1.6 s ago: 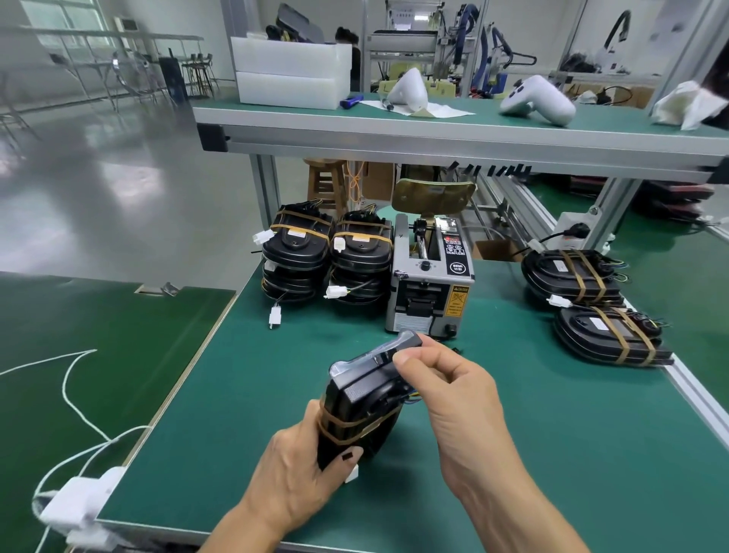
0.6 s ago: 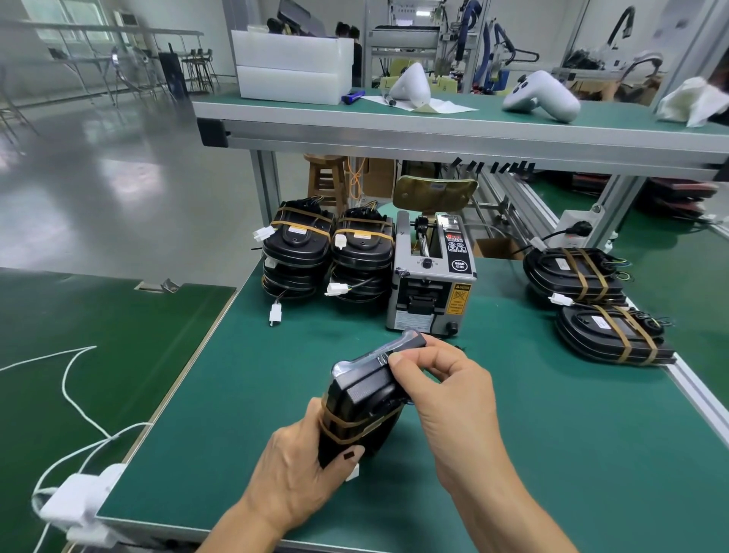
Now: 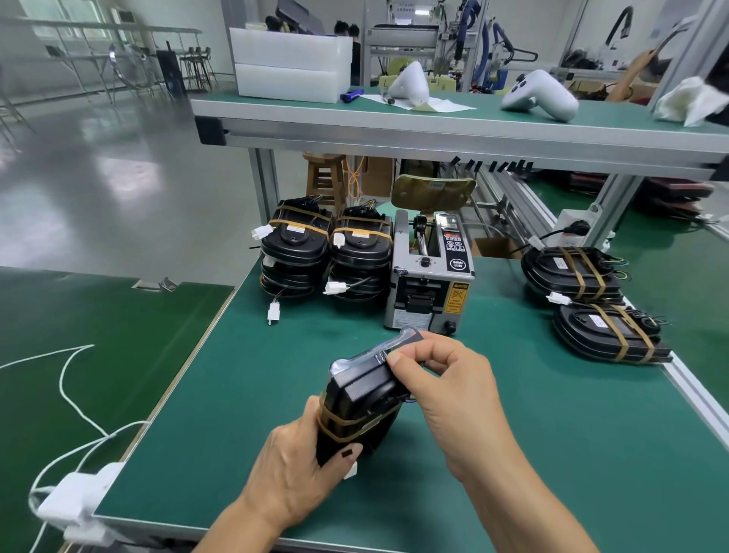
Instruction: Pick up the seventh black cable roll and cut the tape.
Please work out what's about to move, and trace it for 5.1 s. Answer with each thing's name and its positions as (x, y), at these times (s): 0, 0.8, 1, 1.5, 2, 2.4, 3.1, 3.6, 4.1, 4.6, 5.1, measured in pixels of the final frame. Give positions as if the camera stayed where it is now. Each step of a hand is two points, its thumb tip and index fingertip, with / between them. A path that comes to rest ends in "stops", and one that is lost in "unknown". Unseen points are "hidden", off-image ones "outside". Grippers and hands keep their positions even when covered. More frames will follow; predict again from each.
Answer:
left hand: (353, 442)/(331, 410) (353, 441)/(329, 409) (353, 444)/(329, 412) (352, 444)/(331, 411) (353, 444)/(331, 413) (355, 446)/(332, 416) (355, 449)/(335, 419) (355, 446)/(336, 414) (350, 449)/(331, 405) (349, 440)/(328, 404) (324, 386)/(334, 398)
right hand: (389, 355)/(388, 360) (388, 353)/(386, 360) (390, 355)/(388, 362) (388, 355)/(386, 362) (389, 360)/(386, 369) (391, 363)/(389, 368) (382, 351)/(404, 361) (384, 344)/(399, 348) (374, 361)/(401, 344) (412, 344)/(407, 348) (402, 340)/(393, 326)

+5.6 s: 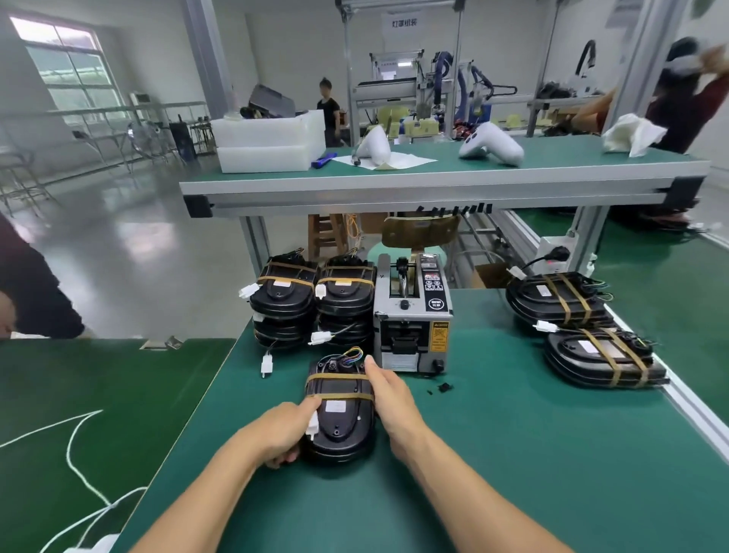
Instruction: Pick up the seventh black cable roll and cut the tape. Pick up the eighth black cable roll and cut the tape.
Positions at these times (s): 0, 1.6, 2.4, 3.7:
black oval cable roll with red edge and rubber bands: (556, 296) (555, 297) (441, 425) (387, 451)
left hand: (315, 393)/(303, 439) (276, 431)/(289, 446) (275, 433)/(288, 442) (368, 506)/(343, 449)
right hand: (366, 356)/(353, 373) (526, 297)/(501, 306) (499, 433)/(481, 405) (450, 381)/(443, 376)

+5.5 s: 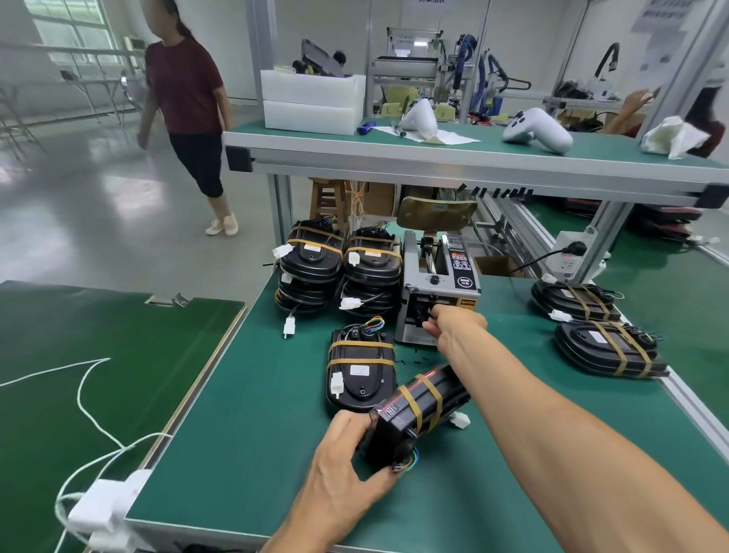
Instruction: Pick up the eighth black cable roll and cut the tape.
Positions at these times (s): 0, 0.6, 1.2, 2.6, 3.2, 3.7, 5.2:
black oval cable roll with red edge and rubber bands: (415, 413) (406, 420) (403, 425) (404, 427) (402, 426) (403, 427) (419, 416)
left hand: (404, 457)/(392, 421) (403, 466)/(393, 433) (405, 467)/(393, 440) (401, 468)/(390, 442) (400, 467)/(388, 446) (402, 467)/(388, 442) (405, 464)/(392, 439)
right hand: (428, 312)/(437, 308) (414, 399)/(414, 407) (401, 414)/(404, 427) (404, 417)/(406, 428) (402, 415)/(406, 430) (403, 416)/(408, 426) (448, 321)/(442, 320)

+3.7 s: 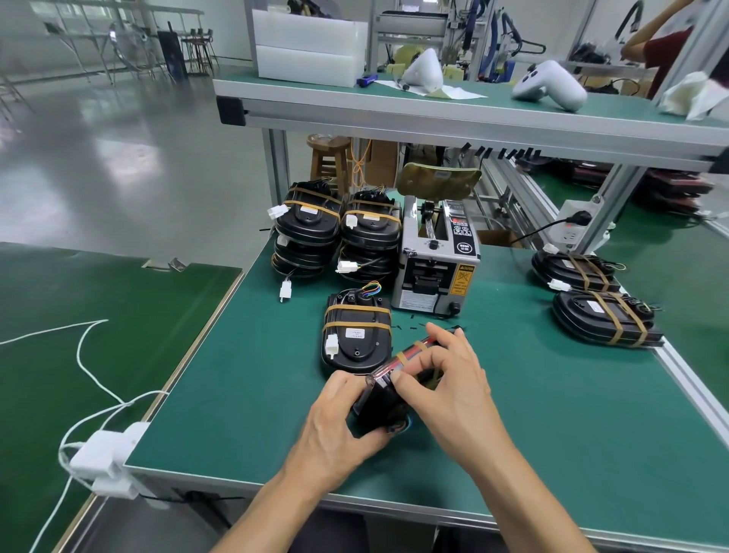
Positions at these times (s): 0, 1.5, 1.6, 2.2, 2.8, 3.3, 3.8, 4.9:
black oval cable roll with red edge and rubber bands: (395, 385) (412, 377) stops
small piece of black tape: hidden hidden hidden hidden hidden (401, 291) (457, 314) (453, 339)
left hand: (394, 424)/(381, 400) (397, 421)/(385, 397) (397, 420)/(387, 396) (395, 421)/(387, 398) (394, 419)/(384, 393) (391, 429)/(387, 387) (394, 425)/(381, 400) (393, 426)/(384, 398)
right hand: (396, 375)/(400, 384) (446, 287)/(440, 285) (443, 287)/(439, 284) (428, 275)/(433, 282) (429, 275)/(439, 273) (407, 290)/(406, 293) (461, 311)/(465, 322) (453, 342)/(455, 347)

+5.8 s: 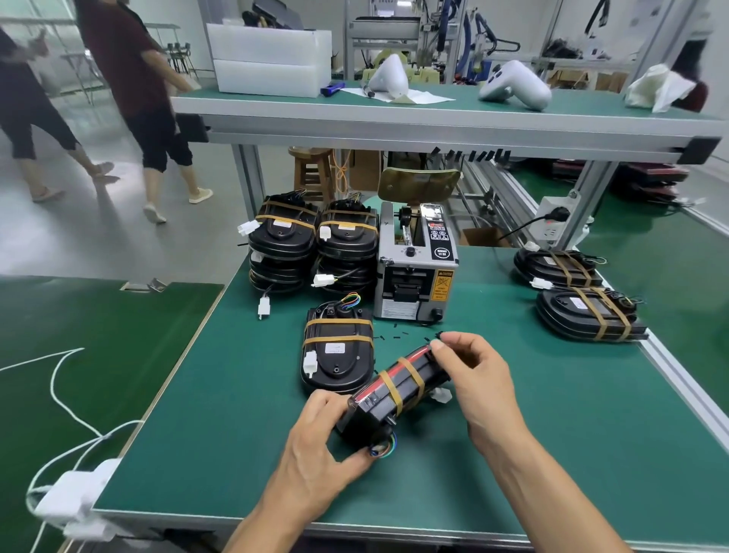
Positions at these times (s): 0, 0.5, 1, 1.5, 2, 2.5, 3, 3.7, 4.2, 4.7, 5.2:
black oval cable roll with red edge and rubber bands: (392, 393) (392, 395) (395, 392) (390, 390) (367, 401) (368, 409) (363, 408) (362, 405) stops
small piece of black tape: hidden hidden hidden hidden hidden hidden hidden (402, 289) (436, 312) (468, 314) (466, 330)
left hand: (376, 446)/(363, 419) (376, 446)/(366, 413) (375, 445)/(363, 414) (379, 454)/(369, 401) (372, 448)/(361, 404) (359, 456)/(357, 406) (356, 458)/(353, 413) (354, 452)/(350, 405) (353, 452)/(345, 414) stops
right hand: (436, 344)/(438, 341) (434, 340)/(431, 339) (467, 328)/(437, 332) (411, 365)/(428, 319) (356, 395)/(382, 316) (428, 300)/(417, 298) (413, 289)/(408, 285) (410, 288)/(405, 284) (435, 316)/(434, 318) (468, 321)/(466, 323) (467, 337)/(464, 336)

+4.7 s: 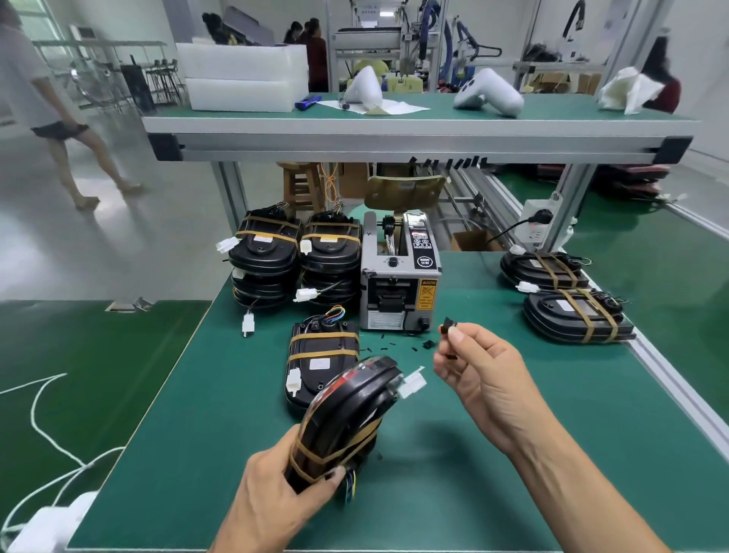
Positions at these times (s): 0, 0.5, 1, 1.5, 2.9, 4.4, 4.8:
small piece of black tape: (448, 326) (448, 342) (448, 348) (451, 347) (448, 342) (451, 337) (453, 334)
right hand: (448, 333)/(446, 335) (449, 349)/(446, 347) (452, 355)/(441, 348) (451, 354)/(448, 349) (459, 346)/(450, 342) (452, 346)/(451, 336) (454, 341)/(454, 334)

